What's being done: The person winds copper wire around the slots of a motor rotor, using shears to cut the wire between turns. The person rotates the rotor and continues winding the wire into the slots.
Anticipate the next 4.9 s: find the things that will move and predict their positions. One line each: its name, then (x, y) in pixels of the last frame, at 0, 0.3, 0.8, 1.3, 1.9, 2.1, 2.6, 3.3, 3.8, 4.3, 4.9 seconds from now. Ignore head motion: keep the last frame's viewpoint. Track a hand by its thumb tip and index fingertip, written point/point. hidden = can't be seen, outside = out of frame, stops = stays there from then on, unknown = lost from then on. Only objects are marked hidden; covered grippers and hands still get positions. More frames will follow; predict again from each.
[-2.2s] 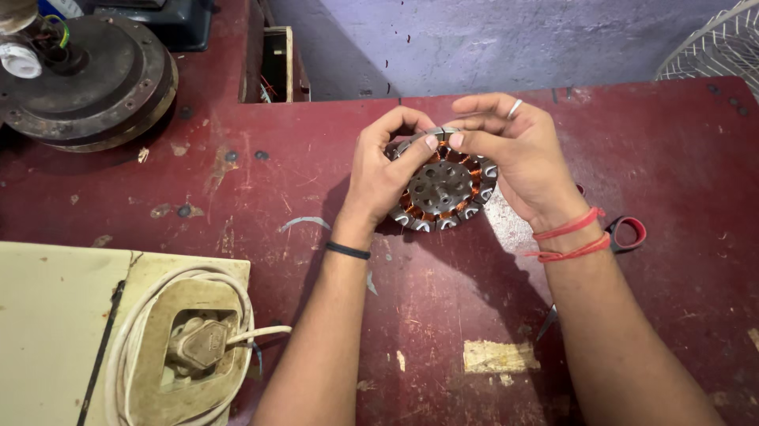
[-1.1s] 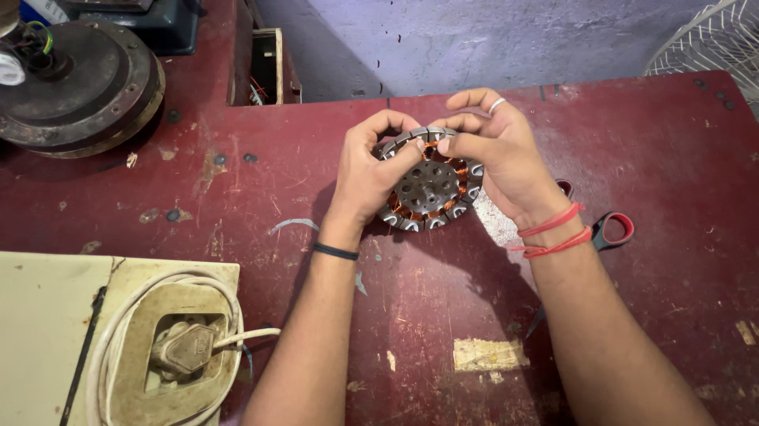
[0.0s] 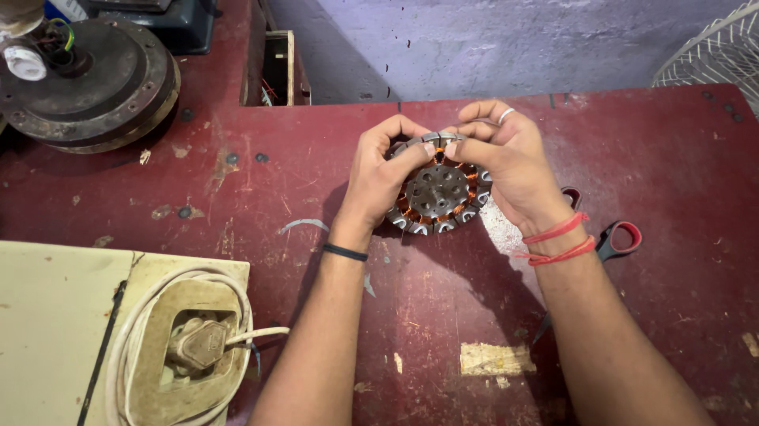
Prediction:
strand of copper wire: hidden hidden hidden hidden (394, 244) (393, 227) (392, 239) (415, 253) (484, 265) (472, 259) (446, 238)
left hand: (430, 146)/(430, 144) (434, 147)/(428, 145) (437, 151)/(426, 147) (425, 141)/(432, 121) (429, 144)/(430, 125) (429, 143)/(430, 122) (433, 144)/(431, 126) (425, 140)/(433, 130) (439, 153)/(431, 134) (440, 150)/(435, 129) (445, 155)/(449, 114)
right hand: (455, 146)/(463, 117) (452, 146)/(464, 112) (449, 146)/(459, 109) (451, 148)/(466, 114) (431, 205)/(418, 179) (413, 203)/(409, 190) (355, 371)/(337, 370) (432, 182)/(429, 168) (488, 135)/(484, 125) (474, 125)/(455, 111) (459, 137)/(449, 127)

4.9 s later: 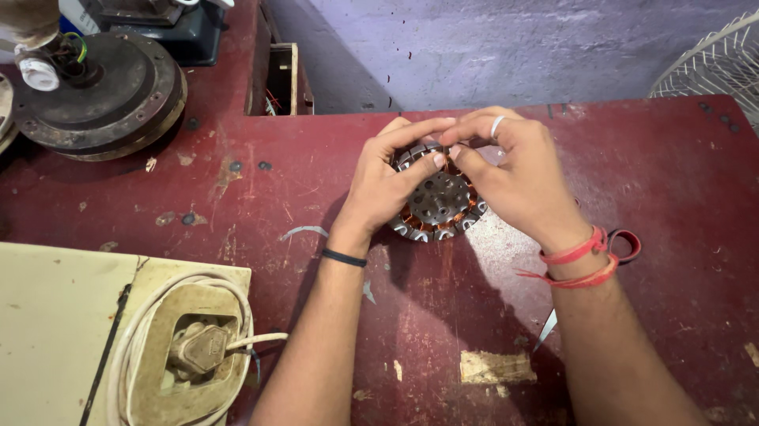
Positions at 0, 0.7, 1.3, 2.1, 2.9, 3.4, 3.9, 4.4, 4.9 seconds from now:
strand of copper wire: (446, 246) (442, 176) (450, 212) (396, 245) (407, 244) (405, 244) (407, 247) (403, 245) (400, 242)
left hand: (445, 164)/(449, 124) (420, 152)/(435, 145) (430, 146)/(438, 148) (441, 161)/(432, 155) (432, 158)/(424, 159) (427, 149)/(428, 120) (431, 157)/(426, 127) (428, 156)/(425, 130) (426, 154)/(429, 138)
right hand: (459, 147)/(449, 137) (455, 187)/(448, 182) (462, 214)/(464, 216) (391, 301)/(404, 301) (452, 157)/(456, 125) (450, 156)/(467, 135) (458, 150)/(466, 126) (450, 151)/(462, 131) (414, 209)/(408, 193)

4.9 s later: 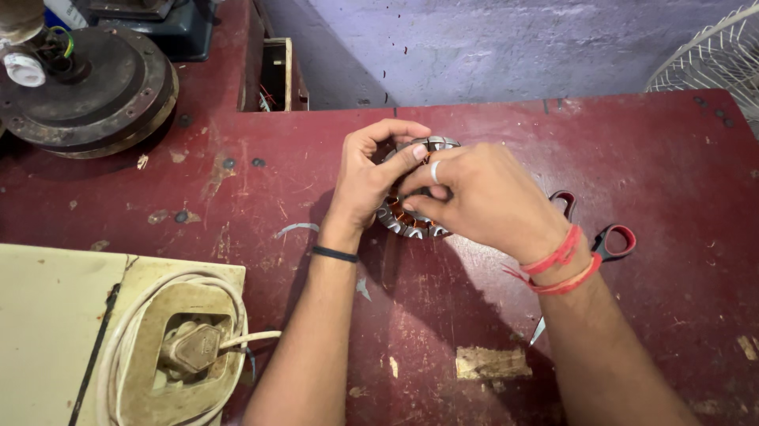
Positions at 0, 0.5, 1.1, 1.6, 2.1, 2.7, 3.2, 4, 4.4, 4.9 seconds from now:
strand of copper wire: (396, 239) (379, 247) (383, 209) (386, 238) (391, 207) (394, 206) (417, 213) (444, 269) (454, 241) (448, 257)
left hand: (421, 150)/(425, 134) (423, 153)/(417, 132) (415, 144)/(419, 135) (425, 147)/(422, 137) (422, 143)/(424, 135) (420, 142)/(420, 134) (421, 147)/(419, 139) (435, 157)/(421, 143) stops
right hand: (411, 206)/(404, 189) (350, 394)/(341, 395) (413, 183)/(413, 175) (363, 385)/(325, 378) (419, 188)/(414, 180) (380, 321)/(359, 310) (434, 185)/(427, 176) (468, 131)/(460, 109) (453, 181)/(459, 188) (451, 157)/(443, 142)

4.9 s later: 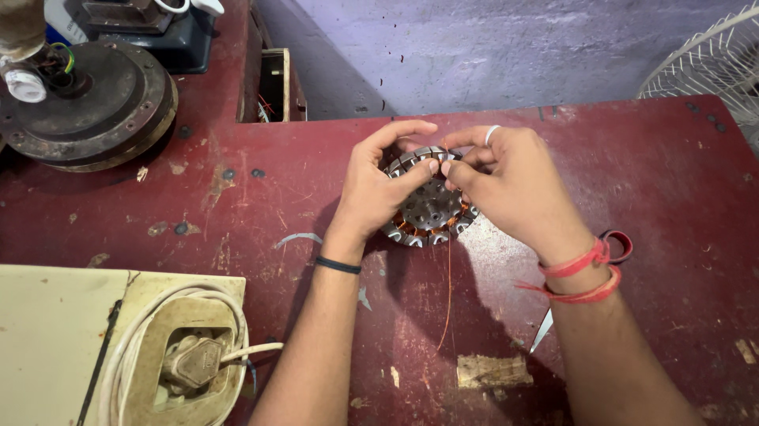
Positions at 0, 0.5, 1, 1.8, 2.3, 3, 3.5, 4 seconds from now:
strand of copper wire: (449, 263) (432, 255) (435, 252) (452, 265) (464, 271) (440, 224) (407, 229) (381, 239)
left hand: (434, 166)/(435, 131) (431, 167)/(440, 134) (425, 168)/(434, 126) (408, 156)/(419, 150) (406, 149)/(419, 154) (442, 162)/(436, 150) (442, 157)/(433, 152) (429, 162)/(427, 152)
right hand: (451, 164)/(443, 150) (433, 164)/(449, 143) (438, 168)/(452, 149) (435, 187)/(433, 183) (456, 198)/(448, 198) (444, 212)/(442, 213) (423, 222)/(424, 225) (377, 321)/(378, 324)

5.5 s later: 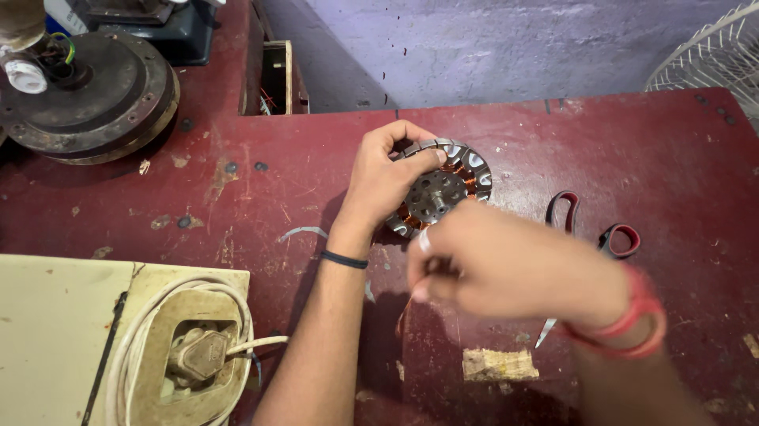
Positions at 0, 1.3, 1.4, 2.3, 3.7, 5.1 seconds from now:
strand of copper wire: (404, 311) (405, 278) (403, 277) (465, 243) hidden hidden
left hand: (438, 154)/(435, 148) (426, 142)/(436, 146) (419, 138)/(434, 145) (430, 145)/(435, 146) stops
right hand: (433, 293)/(429, 297) (438, 226)/(446, 225) (409, 203)/(430, 209) (490, 224)/(461, 225) (556, 354)/(510, 344) (589, 327)/(549, 252)

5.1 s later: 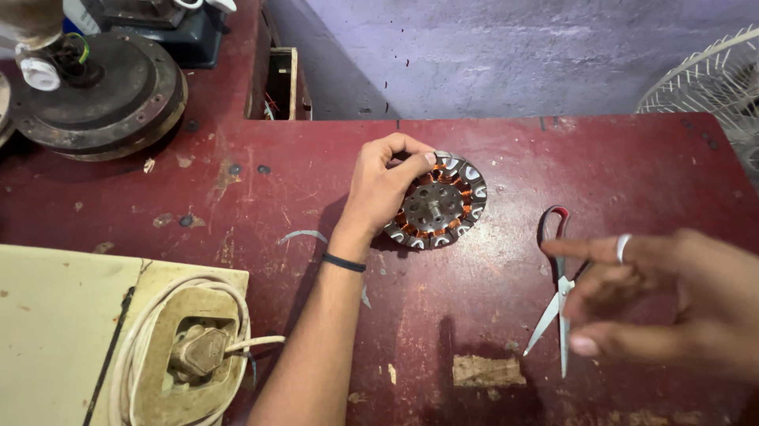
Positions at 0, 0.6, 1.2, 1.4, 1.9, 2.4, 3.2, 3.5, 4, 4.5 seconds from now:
strand of copper wire: hidden (441, 256) (454, 201) (448, 202) (439, 214) (442, 225) (445, 229) (427, 233) (442, 233) (447, 244)
left hand: (430, 157)/(433, 158) (418, 157)/(432, 154) (440, 171)/(433, 161) (441, 172)/(432, 163) (444, 172)/(437, 135) (432, 165)/(450, 138) (423, 163)/(447, 147) (416, 157)/(434, 152) (437, 152)/(443, 149) (432, 146)/(435, 160)
right hand: (573, 331)/(539, 260) (429, 187)/(426, 169) (465, 147)/(464, 144) (460, 141)/(458, 135) (456, 145)/(453, 136) (460, 149)/(453, 141) (453, 161)/(444, 153) (450, 163)/(440, 157) (462, 166)/(444, 158) (480, 154)/(478, 158)

